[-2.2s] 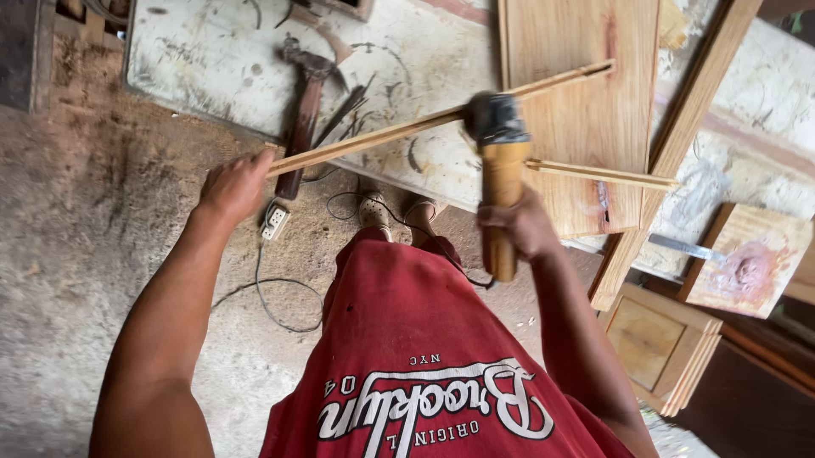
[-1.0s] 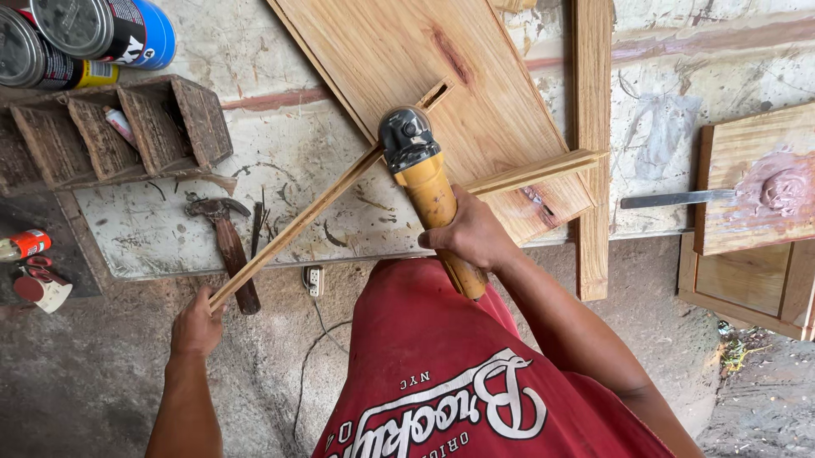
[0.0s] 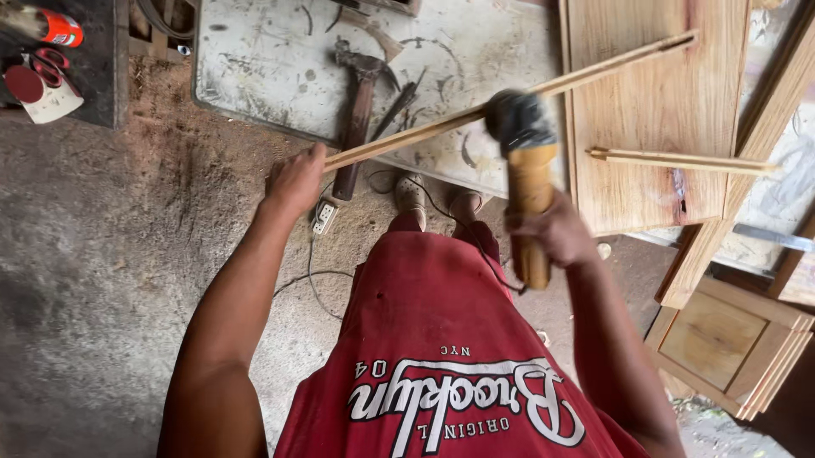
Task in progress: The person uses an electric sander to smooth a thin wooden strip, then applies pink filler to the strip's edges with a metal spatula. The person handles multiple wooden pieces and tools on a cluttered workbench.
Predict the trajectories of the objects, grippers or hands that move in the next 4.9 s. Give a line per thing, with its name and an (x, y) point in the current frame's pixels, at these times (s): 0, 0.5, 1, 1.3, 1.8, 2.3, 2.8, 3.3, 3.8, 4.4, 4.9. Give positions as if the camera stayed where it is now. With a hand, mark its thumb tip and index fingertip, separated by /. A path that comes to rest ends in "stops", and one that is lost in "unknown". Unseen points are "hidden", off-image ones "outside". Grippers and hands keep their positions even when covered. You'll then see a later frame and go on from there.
yellow electric sander: (528, 181) (514, 188) (598, 202) (612, 248) (698, 398) (723, 440) (718, 424) (706, 441) (677, 457) (688, 448) (717, 444)
long grooved wooden strip: (503, 104) (485, 104) (466, 124) (466, 124) (477, 101) (504, 98) (494, 145) stops
left hand: (312, 166)/(316, 156) (329, 173)/(327, 137) (521, 315)/(519, 307) (518, 261)/(541, 237) (448, 135)/(449, 114) (484, 113)/(465, 89) (363, 288)/(368, 302) (425, 401)/(431, 416) outside (485, 448)/(496, 446) (469, 398)/(484, 389)
right hand: (506, 229)/(511, 199) (489, 229)/(501, 200) (558, 241)/(557, 215) (584, 273)/(582, 243) (675, 398)/(679, 377) (705, 442)/(704, 414) (706, 426)/(702, 404) (697, 442)/(687, 417) outside/(656, 442) outside/(668, 429) (713, 452)/(700, 421)

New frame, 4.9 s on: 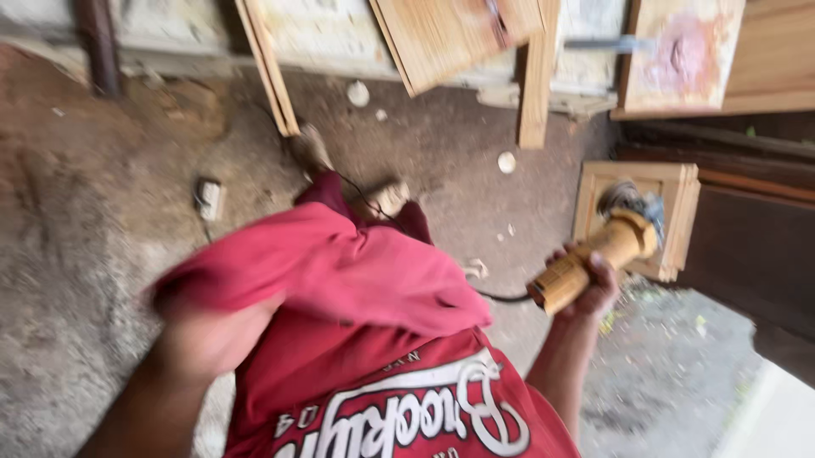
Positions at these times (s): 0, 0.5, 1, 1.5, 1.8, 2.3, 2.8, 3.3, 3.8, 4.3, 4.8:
yellow electric sander: (601, 251) (597, 266) (599, 302) (626, 216) (640, 223) (644, 208) (637, 199) (585, 60) (477, 23) (417, 61) (392, 54)
long grooved wooden strip: (540, 66) (540, 66) (540, 66) (540, 66) (449, 22) (518, 16) outside outside outside outside outside
left hand: (313, 260)/(339, 254) (366, 87)/(377, 62) (378, 4)/outside (411, 66)/(404, 48) (486, 139)/(471, 130) (567, 107)/(568, 105) (363, 39)/(375, 16) (471, 153)/(496, 100) (428, 134)/(435, 89) (304, 33)/(311, 35) (301, 31)/(311, 33)
right hand: (597, 258)/(585, 239) (586, 271)/(587, 254) (595, 300)/(579, 285) (620, 220)/(608, 210) (637, 224)/(626, 210) (638, 212)/(626, 203) (624, 201)/(609, 191) (564, 102)/(554, 81) (456, 71)/(457, 59) (409, 112)/(412, 83) (388, 107)/(389, 76)

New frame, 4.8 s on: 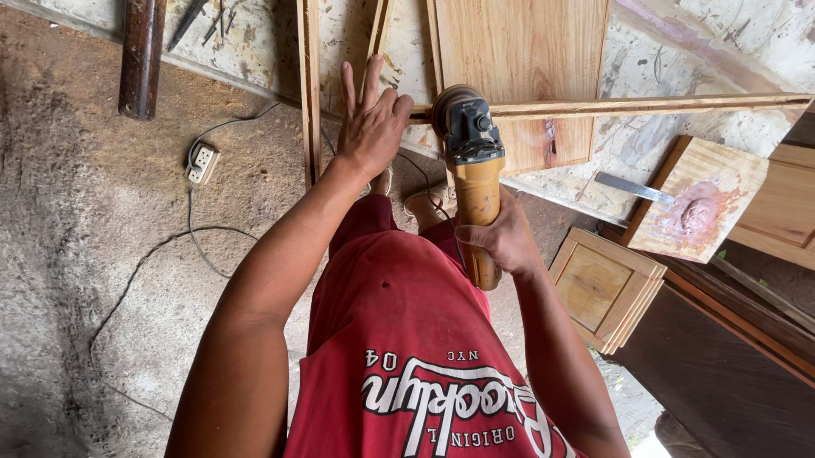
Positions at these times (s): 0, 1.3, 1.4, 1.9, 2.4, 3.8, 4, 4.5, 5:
yellow electric sander: (475, 184) (563, 187) (609, 198) (582, 196) (661, 198) (639, 205) (602, 212) (717, 238) (701, 254)
long grooved wooden strip: (605, 107) (582, 112) (581, 116) (577, 116) (584, 128) (573, 131) (577, 131) (657, 103) (698, 119)
left hand: (388, 107)/(397, 112) (391, 112)/(391, 109) (404, 118)/(402, 104) (435, 112)/(439, 102) (433, 122)/(435, 111) (420, 135)/(423, 112) (422, 133)/(425, 113) (516, 177)/(521, 145) (597, 199)/(614, 161)
right hand: (457, 234)/(464, 199) (544, 229)/(548, 198) (581, 227)/(584, 204) (576, 243)/(570, 205) (642, 222)/(639, 203) (631, 234)/(624, 213) (601, 246)/(596, 222) (689, 266)/(683, 248) (683, 274)/(672, 256)

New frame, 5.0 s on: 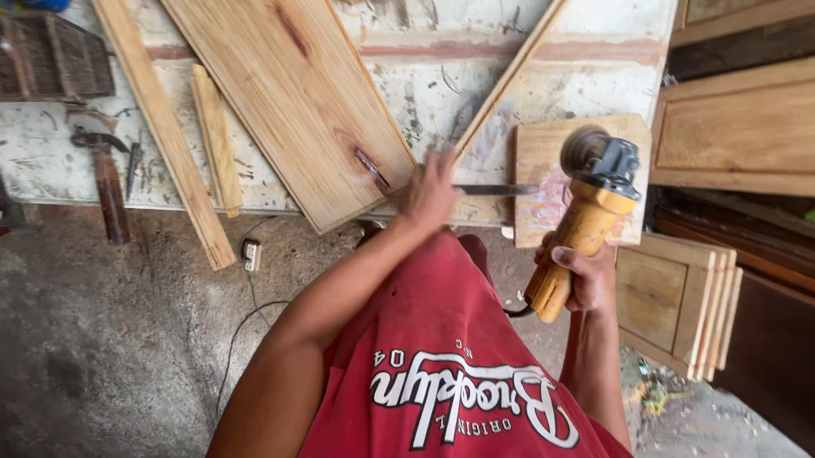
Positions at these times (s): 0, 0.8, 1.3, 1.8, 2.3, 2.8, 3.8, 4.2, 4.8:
yellow electric sander: (585, 220) (580, 245) (573, 342) (593, 289) (589, 264) (442, 196) (355, 235) (339, 240) (334, 238)
long grooved wooden strip: (503, 84) (498, 66) stops
short wooden rail with tenons: outside outside outside (341, 70) (347, 170) (347, 170) (313, 152) (327, 154) (317, 159)
left hand: (463, 197)/(456, 157) (407, 25)/(416, 20) outside unknown
right hand: (559, 252)/(557, 232) (553, 267)/(559, 246) (550, 347)/(558, 332) (563, 303)/(575, 279) (563, 294)/(566, 265) (424, 249)/(428, 221) (354, 284)/(362, 251) (343, 288)/(348, 252) (341, 284)/(342, 249)

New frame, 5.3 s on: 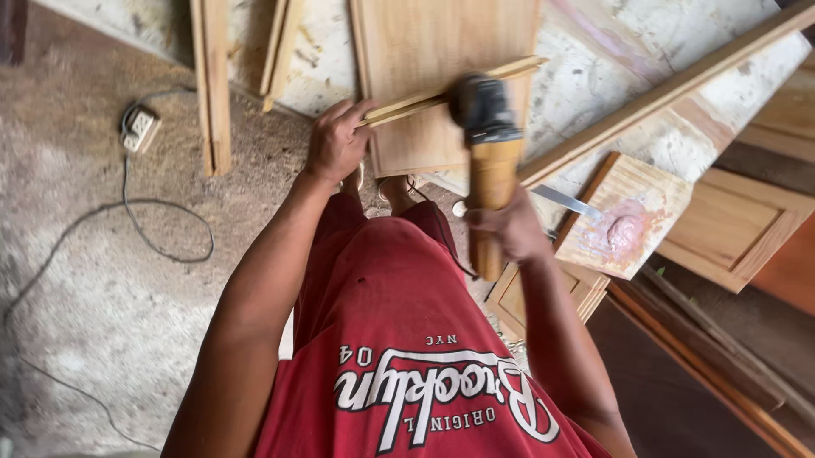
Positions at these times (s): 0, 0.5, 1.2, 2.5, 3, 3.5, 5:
yellow electric sander: (492, 172) (539, 147) (497, 163) (379, 284) (260, 383) outside outside
short wooden rail with tenons: (448, 95) (441, 93) (452, 90) hidden (553, 117) stops
left hand: (372, 125)/(373, 103) (372, 122)/(370, 103) (386, 123)/(383, 101) (369, 347)/(378, 291) (271, 371)/(301, 315) outside outside
right hand: (469, 218)/(477, 182) (501, 192)/(510, 163) (475, 209)/(481, 174) (359, 293)/(369, 257) (251, 387)/(260, 273) (419, 285)/(442, 262) (294, 279)/(310, 271)

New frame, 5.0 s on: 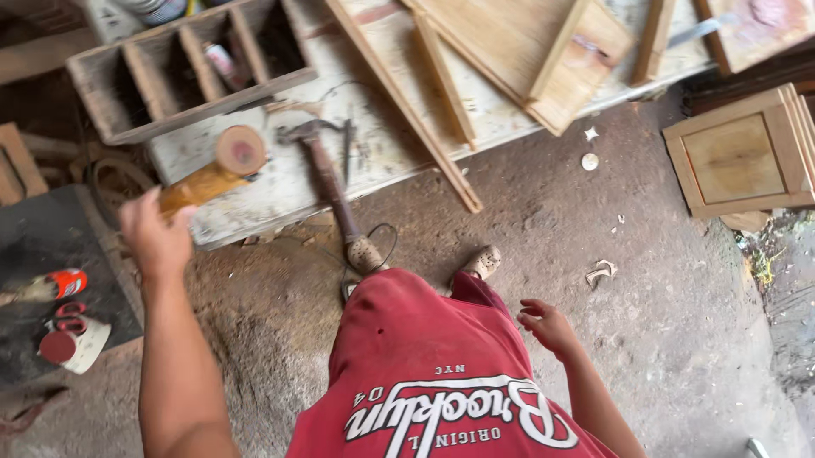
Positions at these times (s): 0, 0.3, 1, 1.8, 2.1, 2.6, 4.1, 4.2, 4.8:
yellow electric sander: (210, 176) (193, 180) (193, 180) (193, 180) (193, 180) (193, 180) hidden hidden hidden
short wooden rail with tenons: (559, 45) (559, 45) (559, 45) (506, 112) (567, 90) (697, 95) (669, 56) (665, 54) (663, 49)
metal spatula: (694, 31) (694, 31) (694, 31) (637, 105) (727, 111) (766, 92) (799, 83) (805, 79) outside
left hand: (193, 221)/(166, 196) (224, 289)/(222, 283) (461, 272)/(458, 259) (496, 115)/(483, 89) (552, 93)/(526, 68) (668, 124)/(641, 81) (665, 85)/(685, 37) (663, 79)/(696, 31) (672, 82)/(715, 28)
right hand: (523, 317)/(524, 305) (542, 321)/(542, 313) (603, 319)/(601, 312) (612, 118)/(608, 131) (697, 143)/(701, 140) (741, 128)/(731, 118) (788, 112)/(780, 102) (796, 108)/(791, 96) outside

